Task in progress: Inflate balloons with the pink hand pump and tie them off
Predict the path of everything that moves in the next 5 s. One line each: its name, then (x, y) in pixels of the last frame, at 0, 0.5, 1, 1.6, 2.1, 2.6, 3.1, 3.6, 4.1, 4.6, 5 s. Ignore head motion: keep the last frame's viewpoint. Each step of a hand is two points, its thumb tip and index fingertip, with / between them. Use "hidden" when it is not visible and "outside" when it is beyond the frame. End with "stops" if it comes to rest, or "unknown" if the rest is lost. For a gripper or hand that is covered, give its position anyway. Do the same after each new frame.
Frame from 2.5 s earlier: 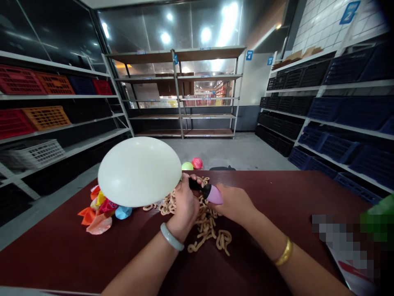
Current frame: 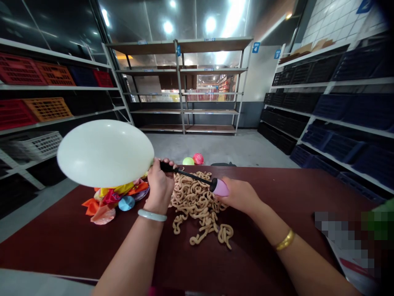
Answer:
white balloon: (106, 153) (149, 156) (124, 145) (137, 158) (150, 159) (140, 155) (171, 150) (189, 147) (166, 128) (121, 143) (136, 140)
pink hand pump: (222, 188) (221, 190) (220, 189) (222, 191) (221, 194) (240, 183) (258, 197) stops
left hand: (161, 156)/(162, 161) (192, 167)/(193, 171) (175, 160)/(176, 164) (189, 165)/(189, 170) (197, 170)/(199, 173) (182, 165)/(182, 167) (208, 173)/(210, 170) (217, 178)/(217, 175) (182, 161)/(185, 165) (149, 158)/(156, 163) (160, 157)/(166, 162)
right hand: (216, 196)/(220, 183) (216, 196)/(223, 188) (215, 197)/(220, 186) (216, 198)/(223, 189) (213, 198)/(211, 180) (232, 187)/(233, 178) (221, 179)/(220, 182) (220, 179)/(221, 184) (209, 177)/(210, 179) (191, 169)/(195, 168) (192, 174)/(196, 174)

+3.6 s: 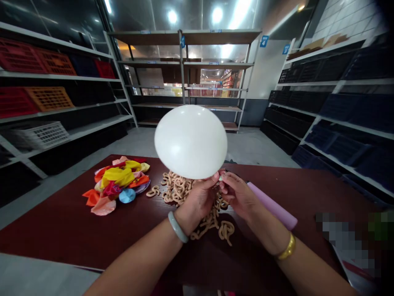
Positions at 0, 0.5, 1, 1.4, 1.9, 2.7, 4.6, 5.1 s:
white balloon: (191, 141) (168, 121) (121, 136) (137, 132) (145, 131) (172, 126) (194, 132) (183, 121)
short tan cord: hidden hidden hidden (195, 170) (190, 143) (188, 166) (179, 166) (187, 167)
left hand: (219, 175)/(219, 171) (184, 156)/(186, 160) (149, 152)/(157, 157) (161, 151)/(167, 156) (164, 152)/(169, 158) (182, 155)/(184, 160) (188, 162)/(181, 163) (177, 153)/(176, 162)
right hand: (222, 175)/(223, 181) (211, 173)/(211, 175) (192, 165)/(196, 164) (193, 169)/(197, 170) (194, 127)/(195, 129) (185, 156)/(186, 159) (180, 163)/(185, 171) (185, 157)/(189, 161)

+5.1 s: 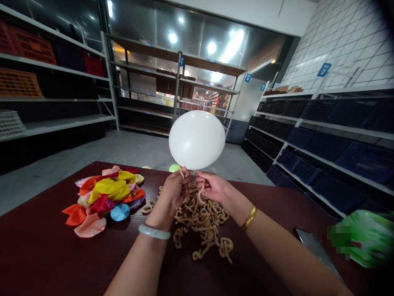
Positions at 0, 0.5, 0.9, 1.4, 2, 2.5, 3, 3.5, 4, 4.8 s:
white balloon: (197, 140) (210, 147) (215, 151) (212, 152) (212, 152) (210, 147) (211, 151) (213, 149) (210, 148) (205, 144)
short tan cord: (197, 183) (199, 187) (209, 191) (214, 188) (212, 184) (213, 185) (213, 187) (212, 185) (215, 186) (221, 192)
left hand: (189, 168)/(187, 176) (205, 180)/(205, 186) (209, 188)/(208, 193) (212, 185)/(212, 192) (212, 184)/(213, 191) (212, 183)/(213, 188) (214, 184)/(214, 188) (213, 182)/(214, 183) (213, 184)/(214, 186) unknown
right hand: (195, 172)/(198, 176) (206, 188)/(202, 191) (213, 188)/(213, 187) (218, 186)/(217, 188) (217, 186)/(216, 187) (218, 184)/(214, 185) (216, 185)/(216, 186) (220, 183)/(218, 183) (223, 180)/(222, 182) (225, 179)/(224, 181)

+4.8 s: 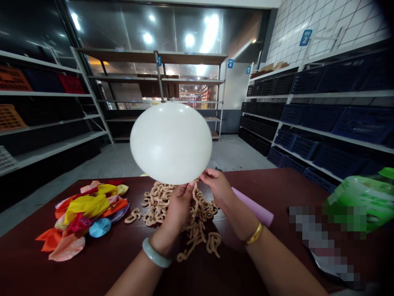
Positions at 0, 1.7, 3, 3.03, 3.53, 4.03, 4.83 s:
pink hand pump: (244, 201) (244, 201) (244, 201) (244, 201) (244, 201) (244, 201) (235, 192)
orange balloon: (116, 207) (116, 207) hidden hidden (151, 162) (184, 170) (151, 173)

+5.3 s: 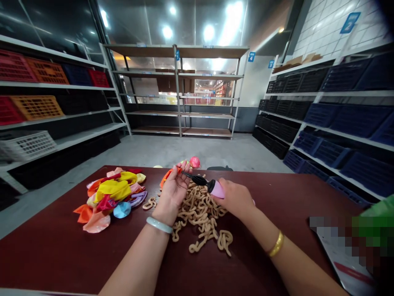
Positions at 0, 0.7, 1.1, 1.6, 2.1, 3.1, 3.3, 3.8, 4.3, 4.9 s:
pink hand pump: (219, 190) (225, 191) (223, 194) (218, 196) (217, 193) (224, 193) (222, 195) (221, 196) (222, 198) (223, 193)
orange balloon: (171, 175) (187, 177) (185, 177) (135, 159) (170, 161) (163, 165) (174, 164) (138, 165) (173, 162) (130, 165)
left hand: (177, 166)/(180, 165) (200, 173)/(201, 173) (199, 173)/(200, 175) (151, 160)/(155, 163) (190, 169)/(191, 172) (189, 171)/(187, 174) (197, 172)/(197, 177) (160, 163)/(160, 165) (199, 173)/(194, 177) (161, 162)/(158, 167)
right hand: (213, 196)/(219, 186) (219, 197)/(224, 188) (215, 201)/(220, 190) (215, 204)/(218, 193) (213, 203)/(220, 193) (218, 198)/(226, 191) (215, 200)/(222, 194) (217, 207)/(223, 200) (215, 209)/(219, 200) (220, 198)/(225, 192)

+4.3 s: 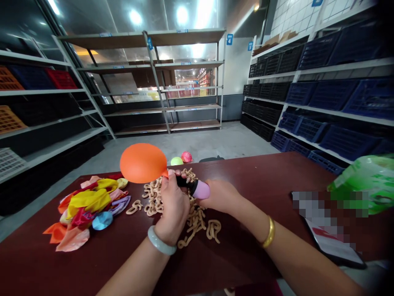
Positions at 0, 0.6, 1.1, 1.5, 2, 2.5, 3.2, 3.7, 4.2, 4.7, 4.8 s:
orange balloon: (143, 163) (93, 173) (133, 166) (103, 164) (118, 166) (125, 161) (128, 165) (109, 156) (106, 171) (124, 159) (106, 152)
left hand: (176, 169)/(172, 175) (133, 164)/(131, 170) (171, 170)/(171, 174) (148, 166)/(146, 171) (158, 168)/(157, 174) (163, 168)/(161, 173) (167, 169)/(165, 174) (153, 166)/(151, 171) (158, 167)/(157, 173) (164, 167)/(163, 172) (151, 165)/(149, 170)
right hand: (200, 202)/(204, 192) (204, 190)/(210, 183) (200, 193)/(204, 186) (201, 194)/(204, 185) (202, 195)/(203, 187) (199, 195)/(203, 187) (202, 194)/(205, 185) stops

